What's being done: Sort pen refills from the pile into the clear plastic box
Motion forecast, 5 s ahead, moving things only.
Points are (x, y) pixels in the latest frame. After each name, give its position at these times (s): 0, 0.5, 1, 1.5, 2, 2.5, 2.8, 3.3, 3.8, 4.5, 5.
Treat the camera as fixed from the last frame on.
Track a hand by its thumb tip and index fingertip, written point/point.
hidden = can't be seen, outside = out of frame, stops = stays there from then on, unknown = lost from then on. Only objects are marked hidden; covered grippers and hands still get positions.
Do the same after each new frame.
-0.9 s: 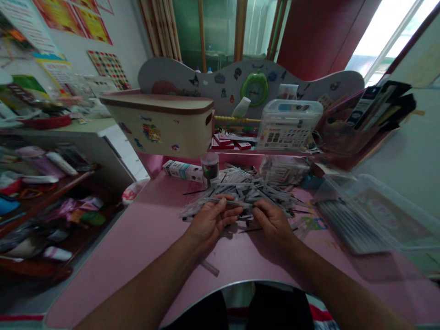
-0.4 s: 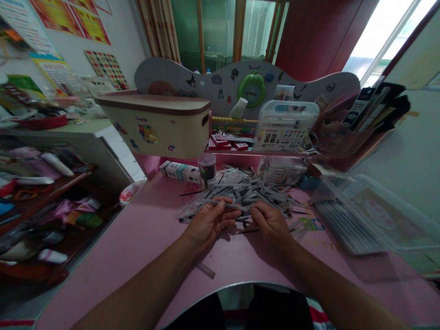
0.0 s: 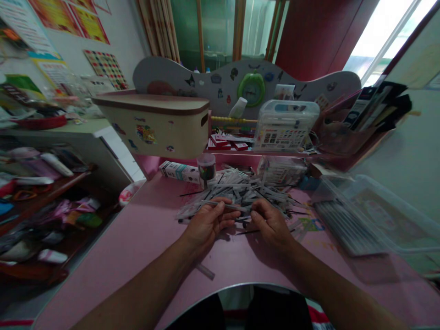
gray pen: (232, 206) (232, 206) (216, 200) (206, 200) (220, 209) (225, 221) (227, 225) (228, 228) (236, 226) (237, 221) (238, 220)
left hand: (225, 203)/(227, 202) (225, 203)/(227, 203) (209, 194)/(214, 197) (205, 188)/(212, 195) (223, 202)/(228, 205) (232, 209)/(236, 213) (236, 212)/(239, 217) (237, 214)/(242, 216) (243, 221)/(248, 226) (236, 222)/(241, 223) (238, 224)/(241, 226)
right hand: (253, 214)/(251, 218) (252, 213)/(250, 216) (260, 206)/(257, 202) (255, 212)/(250, 213) (258, 201)/(250, 196) (255, 202)/(249, 198) (255, 202)/(250, 199) (257, 201)/(253, 200) (253, 204)/(251, 205) (248, 211)/(244, 215) (248, 210)/(244, 215)

